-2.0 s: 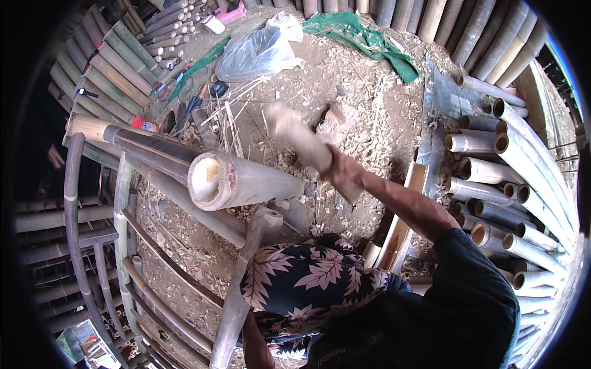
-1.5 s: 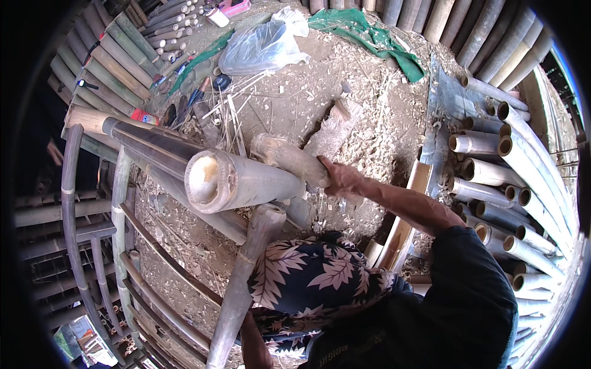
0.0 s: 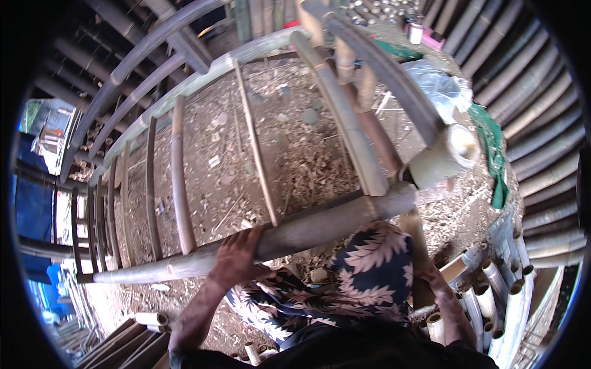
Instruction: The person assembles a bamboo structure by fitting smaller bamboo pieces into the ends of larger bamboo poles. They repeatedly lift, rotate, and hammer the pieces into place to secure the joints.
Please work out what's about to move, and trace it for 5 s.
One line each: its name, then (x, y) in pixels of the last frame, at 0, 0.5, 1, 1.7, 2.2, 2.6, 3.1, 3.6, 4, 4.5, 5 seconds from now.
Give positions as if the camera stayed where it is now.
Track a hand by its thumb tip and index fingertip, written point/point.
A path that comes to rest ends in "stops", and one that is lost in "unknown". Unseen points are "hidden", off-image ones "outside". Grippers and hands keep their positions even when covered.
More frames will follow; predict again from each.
short thick bamboo mallet: (417, 254) (413, 264) (431, 305) (350, 262) (350, 247) (337, 249) (377, 287) (335, 267) (347, 306) outside (297, 358)
bamboo bench frame: (189, 180) (181, 158) (175, 144) (204, 144) (208, 130) (205, 130) (200, 122) (192, 126) (189, 105) (181, 147) (181, 147)
left hand: (272, 269)/(264, 229) (282, 270)/(272, 235) (329, 286)/(315, 263) (367, 102)/(392, 98) (354, 93)/(381, 89) (353, 90)/(378, 87) (361, 99)/(386, 91) (368, 97)/(388, 90) (376, 105)/(394, 84) (267, 150)/(274, 167) (222, 163)/(207, 164)
right hand: (415, 276)/(414, 261) (408, 291)/(419, 278) (425, 319)/(430, 308) (349, 261)/(344, 260) (344, 243)/(341, 252) (326, 243)/(333, 251) (341, 317)/(353, 306) (320, 265)/(317, 273) (331, 308)/(321, 312) outside outside

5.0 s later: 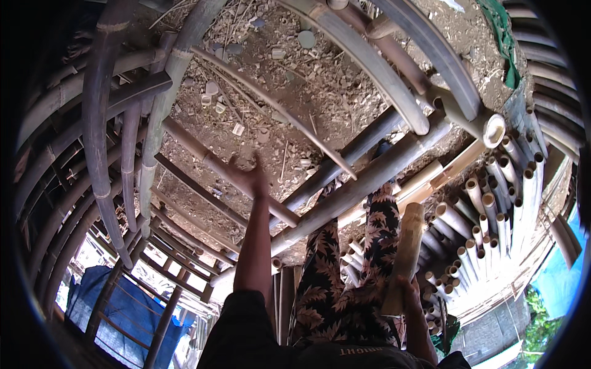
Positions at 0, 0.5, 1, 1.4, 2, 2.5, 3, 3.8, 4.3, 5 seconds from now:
short thick bamboo mallet: (404, 258) (389, 265) (390, 267) (364, 267) (294, 260) (296, 260) (311, 263) (330, 279) (298, 270) (371, 253)
bamboo bench frame: (217, 166) (221, 169) (224, 169) (226, 172) (235, 177) (239, 181) (235, 180) (235, 187) stops
left hand: (265, 148)/(247, 155) (267, 186)/(266, 188) (294, 216)/(296, 214) (297, 216)/(294, 213) (280, 209)/(286, 202) (284, 208)/(282, 204) (281, 204)/(279, 201) (298, 224)/(283, 202) (297, 221)/(284, 202) (335, 141)/(341, 107)
right hand: (400, 277)/(401, 269) (382, 290)/(384, 279) (385, 287)/(383, 279) (362, 279)/(356, 276) (287, 272)/(292, 264) (290, 272)/(293, 264) (299, 272)/(307, 263) (312, 278)/(314, 272) (303, 275)/(297, 266) (364, 263)/(356, 256)

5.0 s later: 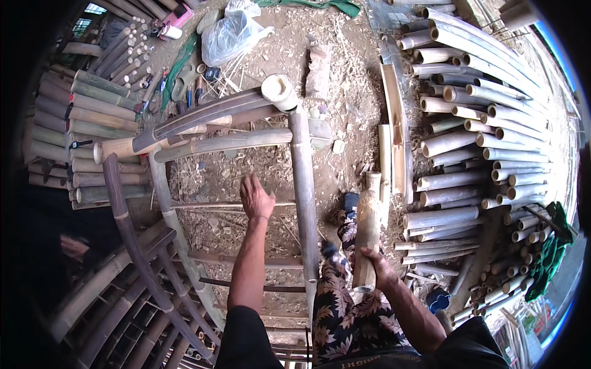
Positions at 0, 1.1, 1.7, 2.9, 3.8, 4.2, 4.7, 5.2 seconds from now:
short thick bamboo mallet: (367, 240) (388, 94) (393, 105) (391, 105) (321, 164) (332, 174) hidden hidden
bamboo bench frame: (235, 258) (230, 233) (218, 216) (228, 221) (230, 224) (221, 233) (218, 252) (231, 257)
left hand: (274, 192)/(255, 172) (289, 181)/(283, 169) (283, 167)/(278, 157) (285, 161)/(284, 156) (287, 151)/(284, 146) (293, 152)/(291, 144) (236, 200)/(248, 203) (240, 195)/(256, 195)
right hand: (364, 251)/(359, 252) (397, 105)/(399, 104) (399, 120)/(409, 105) (393, 116)/(401, 109) (330, 169)/(333, 169) (330, 179)/(335, 175) (311, 194)/(298, 172) (283, 206)/(293, 205)

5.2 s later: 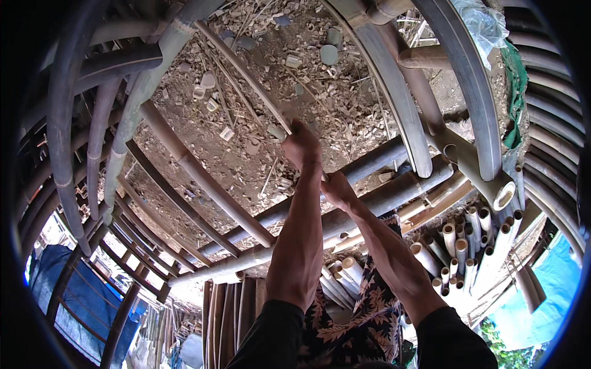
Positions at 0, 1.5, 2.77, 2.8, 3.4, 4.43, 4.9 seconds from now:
short thick bamboo mallet: hidden (451, 177) (336, 255) (338, 251) (347, 236) (415, 249) (411, 256)
bamboo bench frame: (203, 180) (208, 181) (222, 197) (221, 195) (226, 193) (219, 190) (219, 188)
left hand: (294, 119)/(303, 136) (314, 209)/(309, 206) (323, 228)/(326, 187) (320, 229)/(323, 187) (326, 222)/(321, 192) (324, 216)/(317, 187) (321, 215)/(315, 189)
right hand: (315, 182)/(322, 189) (428, 189)/(439, 193) (331, 260)/(329, 251) (331, 258)/(330, 248) (353, 247)/(349, 237) (418, 254)/(403, 238) (413, 252)/(396, 236)

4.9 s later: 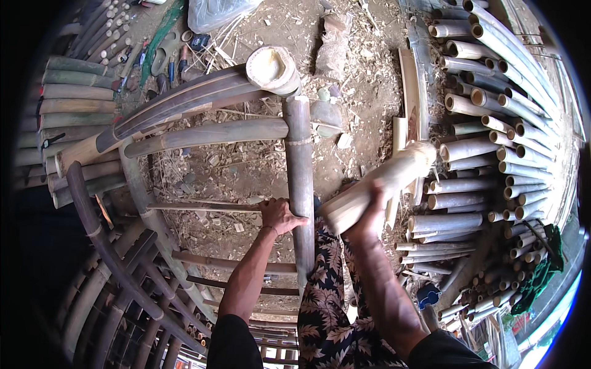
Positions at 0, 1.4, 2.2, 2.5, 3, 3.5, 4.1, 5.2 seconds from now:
short thick bamboo mallet: (379, 187) (342, 193) (314, 194) (356, 195) (380, 192) (325, 207) (350, 176) hidden
bamboo bench frame: (233, 264) (230, 265) (231, 263) (228, 265) (227, 266) (226, 265) (220, 268) (233, 256)
left hand: (305, 225)/(288, 213) (303, 223)/(282, 209) (303, 219)/(286, 208) (303, 217)/(283, 209) (301, 223)/(277, 207) (300, 220)/(279, 210) (303, 218)/(279, 202) (299, 278)/(308, 279)
right hand: (362, 187)/(348, 187) (349, 199)/(332, 207) (330, 195)/(316, 201) (351, 193)/(325, 196) (389, 193)/(355, 194) (336, 205)/(322, 205) (347, 200)/(351, 195) (225, 62)/(221, 47)

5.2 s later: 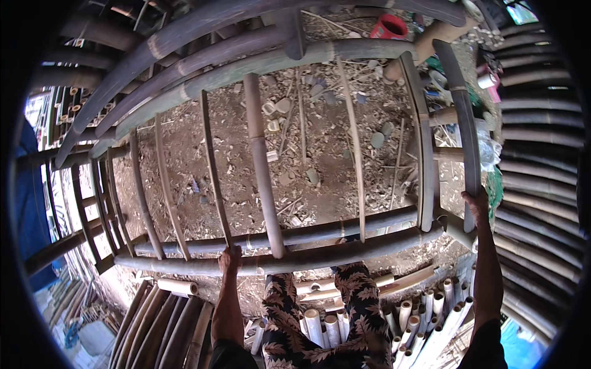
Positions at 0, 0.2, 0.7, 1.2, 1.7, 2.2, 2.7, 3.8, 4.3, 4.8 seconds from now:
bamboo bench frame: (261, 166) (260, 174) (238, 211) (264, 256) (289, 280) (295, 230) (356, 222) (410, 252) (351, 251) (317, 243)
left hand: (241, 244)/(237, 250) (223, 253)/(221, 262) (211, 284)/(210, 286) (228, 333)/(224, 329) (215, 325)/(213, 324) (183, 279)/(177, 278) (176, 219)/(170, 218) (305, 322)/(315, 289) (291, 357)/(290, 342) (268, 368)/(267, 353)
right hand: (465, 196)/(471, 190) (467, 212)/(474, 206) (488, 236)/(494, 228) (503, 254)/(512, 241) (505, 244)/(514, 230) (454, 310)/(447, 295) (428, 298)/(410, 287) (511, 291)/(516, 286) (468, 330)/(479, 318) (433, 358)/(444, 349)

